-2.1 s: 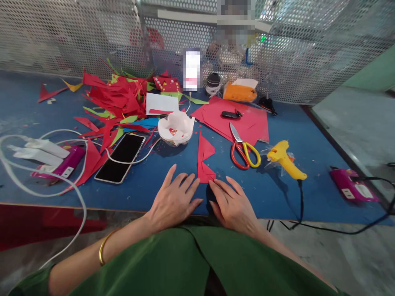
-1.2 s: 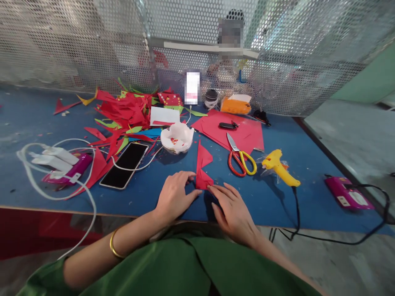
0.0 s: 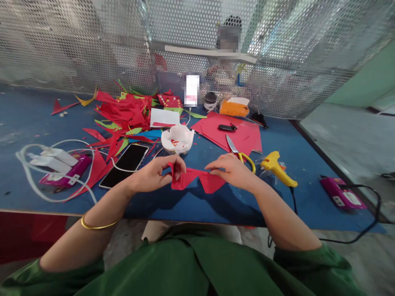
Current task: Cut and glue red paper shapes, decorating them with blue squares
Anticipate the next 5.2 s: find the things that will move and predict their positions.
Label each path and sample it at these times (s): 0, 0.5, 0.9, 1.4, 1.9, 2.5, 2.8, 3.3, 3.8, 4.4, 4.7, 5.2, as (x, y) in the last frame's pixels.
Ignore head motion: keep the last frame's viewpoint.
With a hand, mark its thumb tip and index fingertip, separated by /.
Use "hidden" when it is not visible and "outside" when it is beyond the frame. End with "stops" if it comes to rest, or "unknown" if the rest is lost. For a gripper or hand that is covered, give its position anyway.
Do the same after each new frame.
folded red paper shape: (197, 176) (221, 171) (211, 176) stops
left hand: (171, 175)/(183, 171) (202, 184)/(205, 177) (206, 190)/(207, 190) (202, 193)/(204, 189) (199, 193)/(200, 195) (201, 191)/(199, 193) (201, 190)/(197, 194) (200, 190)/(197, 194) (208, 208)/(211, 196) (212, 217)/(212, 198) (211, 214)/(210, 199) (205, 219)/(207, 198)
right hand: (211, 171)/(205, 169) (227, 172)/(226, 169) (220, 184)/(218, 178) (214, 198)/(207, 197) (214, 197)/(210, 196) (213, 192)/(215, 196) (212, 192)/(216, 196) (212, 192)/(217, 195) (215, 189)/(218, 194) (213, 201)/(210, 184) stops

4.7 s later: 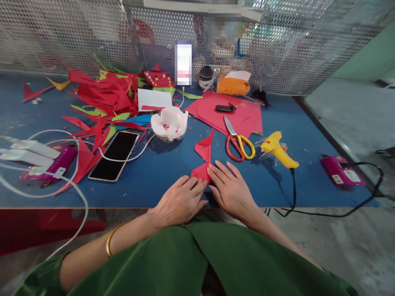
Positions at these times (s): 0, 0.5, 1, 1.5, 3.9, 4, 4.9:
folded red paper shape: (204, 160) (205, 161) (204, 161) (205, 156) (205, 135) (206, 141) (199, 144)
wide blue paper piece: (139, 119) (139, 119) (139, 119) (139, 119) (135, 118) (136, 118) (53, 60)
left hand: (207, 200)/(206, 185) (202, 204)/(203, 184) (195, 206)/(197, 188) (199, 176)/(200, 175) (136, 117)/(134, 117) (136, 121)/(133, 120) (98, 82)/(100, 77)
right hand: (210, 185)/(206, 170) (208, 186)/(206, 170) (207, 184)/(206, 170) (207, 178)/(204, 172) (211, 129)/(211, 134) (210, 130)/(210, 134) (189, 130)/(186, 123)

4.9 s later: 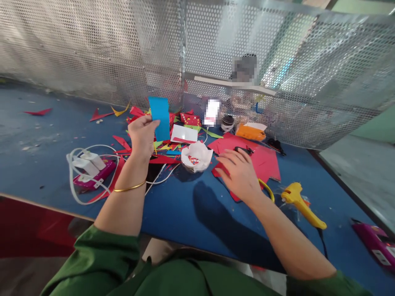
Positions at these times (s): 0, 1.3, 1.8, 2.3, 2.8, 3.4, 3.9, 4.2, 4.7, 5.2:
red and yellow scissors: (262, 186) (257, 181) (257, 181) (256, 181) (254, 179) (265, 173) (280, 173) (271, 158) (254, 173) (247, 174)
wide blue paper piece: (160, 118) hidden hidden (159, 148) stops
narrow blue paper strip: (170, 151) (170, 151) (170, 151) (177, 149) (175, 146) (217, 143) (229, 156) (232, 172) (226, 164) (223, 163)
right hand: (217, 167)/(215, 160) (253, 200)/(252, 197) (253, 201)/(252, 196) (257, 201)/(253, 192) (260, 192)/(258, 188) (268, 186)/(272, 177) (263, 174)/(268, 163) (251, 166)/(257, 155) (238, 181)/(242, 167) (232, 182)/(237, 169)

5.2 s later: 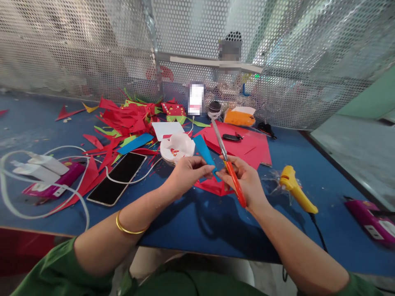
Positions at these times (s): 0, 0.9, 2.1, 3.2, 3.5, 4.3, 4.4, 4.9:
red and yellow scissors: (227, 163) (229, 182) (232, 154) (232, 162) (229, 169) (222, 176) stops
narrow blue paper strip: (205, 153) (185, 141) (192, 145) (197, 144) (182, 135) (187, 138) stops
left hand: (216, 166)/(210, 173) (196, 148)/(194, 157) (204, 151)/(198, 161) (214, 160)/(208, 167) (200, 146)/(197, 153) (202, 151)/(200, 157) stops
right hand: (214, 173)/(221, 159) (221, 190)/(226, 176) (217, 163)/(225, 150) (220, 169)/(223, 158) (229, 180)/(221, 168) (227, 187)/(222, 193) stops

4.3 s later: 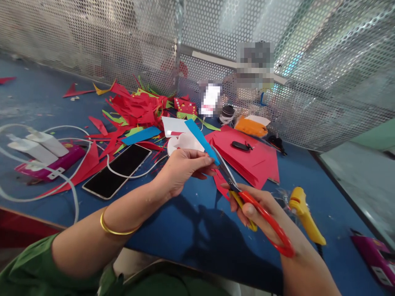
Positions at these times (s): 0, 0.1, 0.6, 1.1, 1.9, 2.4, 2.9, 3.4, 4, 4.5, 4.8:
narrow blue paper strip: (202, 141) (202, 141) (202, 140) (202, 140) (203, 141) (205, 142) (206, 143) (206, 143) (206, 143) (206, 144) (208, 147)
left hand: (216, 158)/(212, 163) (216, 157)/(212, 163) (216, 158)/(212, 165) (216, 158)/(212, 166) (214, 153)/(209, 160) (214, 156)/(211, 163) (215, 158)/(211, 164) (216, 158)/(212, 164) (212, 150)/(207, 156) (213, 151)/(207, 157) (214, 154)/(209, 162)
right hand: (243, 205)/(231, 207) (241, 203)/(231, 207) (241, 203)/(230, 204) (234, 201)/(225, 194) (235, 200)/(222, 190) (245, 212)/(226, 194) (232, 202)/(223, 197) (231, 200)/(223, 192) (231, 201)/(223, 192) (232, 205)/(224, 196) (236, 210)/(224, 198)

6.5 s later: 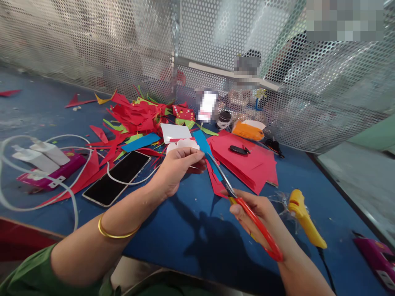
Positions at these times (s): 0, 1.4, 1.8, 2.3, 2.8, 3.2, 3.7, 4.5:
left hand: (207, 154)/(204, 160) (210, 162)/(208, 166) (211, 161)/(208, 166) (208, 154)/(204, 161) (209, 156)/(204, 161) (209, 157)/(205, 162) (209, 156)/(205, 162) (205, 153)/(200, 159)

